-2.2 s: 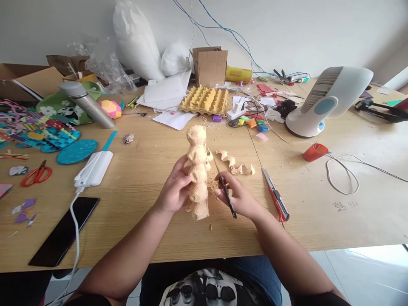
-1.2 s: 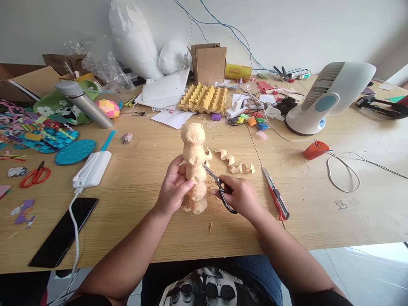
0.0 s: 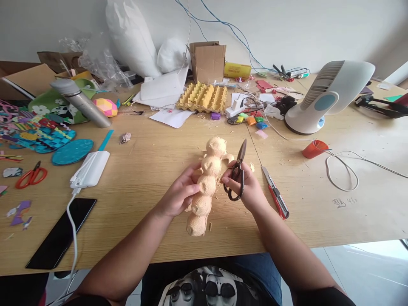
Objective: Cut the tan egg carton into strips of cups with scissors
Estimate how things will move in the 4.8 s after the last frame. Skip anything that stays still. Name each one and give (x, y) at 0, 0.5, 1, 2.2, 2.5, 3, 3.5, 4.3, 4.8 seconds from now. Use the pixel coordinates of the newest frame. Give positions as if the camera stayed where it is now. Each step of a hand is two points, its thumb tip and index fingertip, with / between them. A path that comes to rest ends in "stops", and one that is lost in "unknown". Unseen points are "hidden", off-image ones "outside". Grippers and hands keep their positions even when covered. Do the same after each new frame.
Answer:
tan egg carton strip of five cups: (207, 185) (212, 186) (211, 184) (207, 185) (201, 176) (203, 175) (204, 174) (205, 175) (202, 177)
black-handled scissors: (237, 171) (236, 173) (234, 173) (234, 172) (229, 183) (225, 185) (224, 187) (225, 185) (229, 182)
left hand: (201, 185)/(206, 163) (209, 190)/(212, 165) (208, 189)/(208, 164) (202, 186)/(206, 164) (197, 183)/(196, 158) (201, 188)/(197, 160) (203, 190)/(198, 162) (206, 191)/(201, 163) (200, 187)/(196, 160)
right hand: (221, 178)/(228, 169) (219, 179)/(227, 169) (219, 179)/(225, 169) (219, 179)/(226, 168) (217, 181)/(220, 175) (213, 186)/(218, 185) (214, 190)/(218, 186) (214, 186)/(219, 186) (217, 183)/(220, 178)

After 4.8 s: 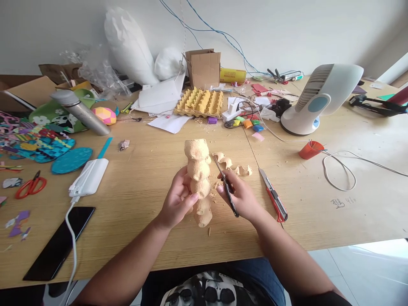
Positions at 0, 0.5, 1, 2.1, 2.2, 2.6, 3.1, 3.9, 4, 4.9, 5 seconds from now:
tan egg carton strip of five cups: (199, 182) (200, 180) (201, 181) (201, 181) (201, 180) (196, 184) (193, 171) (166, 158) (165, 157) (176, 157) (177, 157)
black-handled scissors: (226, 185) (224, 189) (227, 191) (225, 189) (226, 189) (231, 181) (244, 171) (219, 197) stops
left hand: (197, 192)/(192, 165) (200, 193)/(195, 167) (202, 194)/(198, 168) (203, 192)/(200, 168) (202, 191)/(199, 167) (190, 180)/(196, 164) (185, 171)/(195, 175) (182, 166)/(181, 168) (182, 166)/(180, 167) (190, 172)/(192, 170) (191, 172)/(192, 170)
right hand: (214, 187)/(218, 182) (211, 191)/(219, 192) (212, 195)/(220, 195) (212, 191)/(221, 194) (212, 191)/(222, 193) (219, 179)/(219, 180) (233, 167)/(238, 163) (206, 202)/(210, 196) (205, 198)/(209, 205) (207, 193)/(212, 203) (207, 193)/(211, 203)

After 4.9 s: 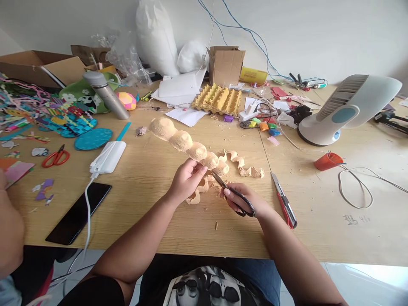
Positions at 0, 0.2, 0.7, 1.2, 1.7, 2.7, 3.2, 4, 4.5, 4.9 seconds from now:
tan egg carton strip of five cups: (194, 150) (195, 150) (196, 150) (197, 149) (192, 150) (209, 151) (205, 152) (204, 155) (209, 150) (201, 156)
black-handled scissors: (230, 193) (230, 193) (231, 192) (230, 193) (230, 197) (247, 177) stops
left hand: (207, 166)/(207, 165) (207, 166)/(208, 165) (207, 168)/(207, 169) (207, 168)/(206, 170) (205, 163)/(203, 163) (220, 180)/(219, 179) (218, 181)/(219, 181) (215, 181)/(216, 185) (220, 181)/(220, 181) (218, 176)/(218, 177)
right hand: (222, 189)/(223, 200) (222, 189)/(223, 199) (221, 189)/(223, 199) (218, 193)/(227, 199) (220, 214)/(222, 200) (238, 174)/(240, 170) (236, 177)/(239, 170) (236, 176)/(239, 172) (239, 174)/(243, 169) (232, 180)/(239, 172)

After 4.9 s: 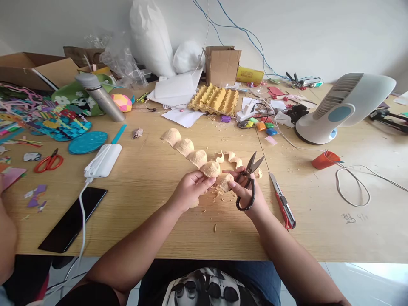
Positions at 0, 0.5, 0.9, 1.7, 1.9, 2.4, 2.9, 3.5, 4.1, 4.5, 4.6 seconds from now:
tan egg carton strip of five cups: (198, 158) (188, 150) (196, 151) (194, 154) (194, 154) (192, 153) (191, 152) (191, 152) (191, 152) (190, 149) (193, 147)
black-handled scissors: (246, 178) (235, 192) (227, 198) (226, 197) (226, 197) (228, 197) (228, 197) (227, 196) (227, 196) (226, 201) (239, 190)
left hand: (215, 178)/(216, 179) (198, 162)/(198, 169) (204, 165)/(203, 174) (206, 167)/(204, 175) (206, 167)/(204, 175) (205, 167)/(203, 177) (203, 166)/(200, 180) (203, 165)/(199, 179) (203, 165)/(199, 180) (201, 164)/(200, 175) (202, 164)/(199, 176)
right hand: (229, 182)/(237, 173) (228, 196)/(223, 192) (218, 201)/(219, 204) (214, 201)/(220, 201) (214, 200)/(220, 201) (216, 198)/(223, 202) (214, 199)/(227, 202) (213, 199)/(227, 202) (213, 199)/(226, 202) (220, 210)/(220, 207) (234, 190)/(228, 190)

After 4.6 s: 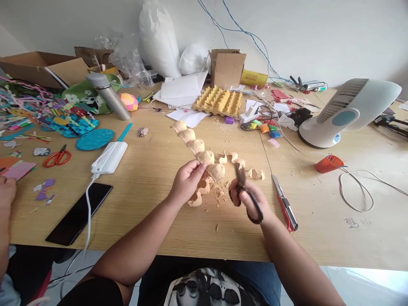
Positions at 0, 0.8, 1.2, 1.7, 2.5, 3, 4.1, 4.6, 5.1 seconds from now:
tan egg carton strip of five cups: (198, 147) (232, 152) (231, 153) (223, 156) (217, 160) (219, 159) (214, 166) (208, 161) (206, 159)
black-handled scissors: (243, 190) (247, 181) (246, 182) (241, 187) (235, 187) (239, 187) (239, 188) (229, 186) (229, 190)
left hand: (206, 164)/(203, 175) (218, 177)/(216, 185) (213, 173)/(211, 180) (210, 168)/(212, 164) (205, 170)/(208, 172) (207, 169)/(210, 167) (212, 170)/(217, 168) (204, 166)/(207, 163) (202, 164)/(208, 159)
right hand: (238, 190)/(231, 190) (227, 188)/(235, 178) (227, 189)/(235, 179) (221, 196)/(229, 185) (218, 200)/(226, 187) (220, 198)/(229, 187) (224, 188)/(228, 183) (225, 192)/(227, 178) (229, 195)/(225, 184)

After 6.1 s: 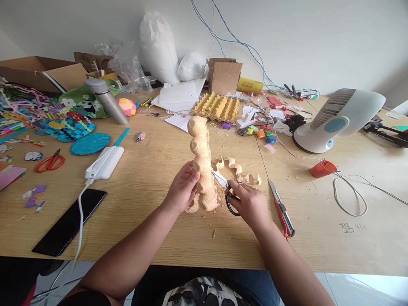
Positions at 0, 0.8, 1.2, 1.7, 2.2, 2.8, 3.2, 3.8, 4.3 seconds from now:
tan egg carton strip of five cups: (203, 164) (204, 167) (203, 169) (205, 169) stops
left hand: (199, 171)/(202, 165) (199, 169)/(205, 166) (199, 167)/(209, 164) (200, 167)/(211, 163) (200, 167)/(209, 164) (201, 167)/(214, 168) (200, 166)/(215, 168) (201, 167)/(216, 169) (202, 168)/(213, 168)

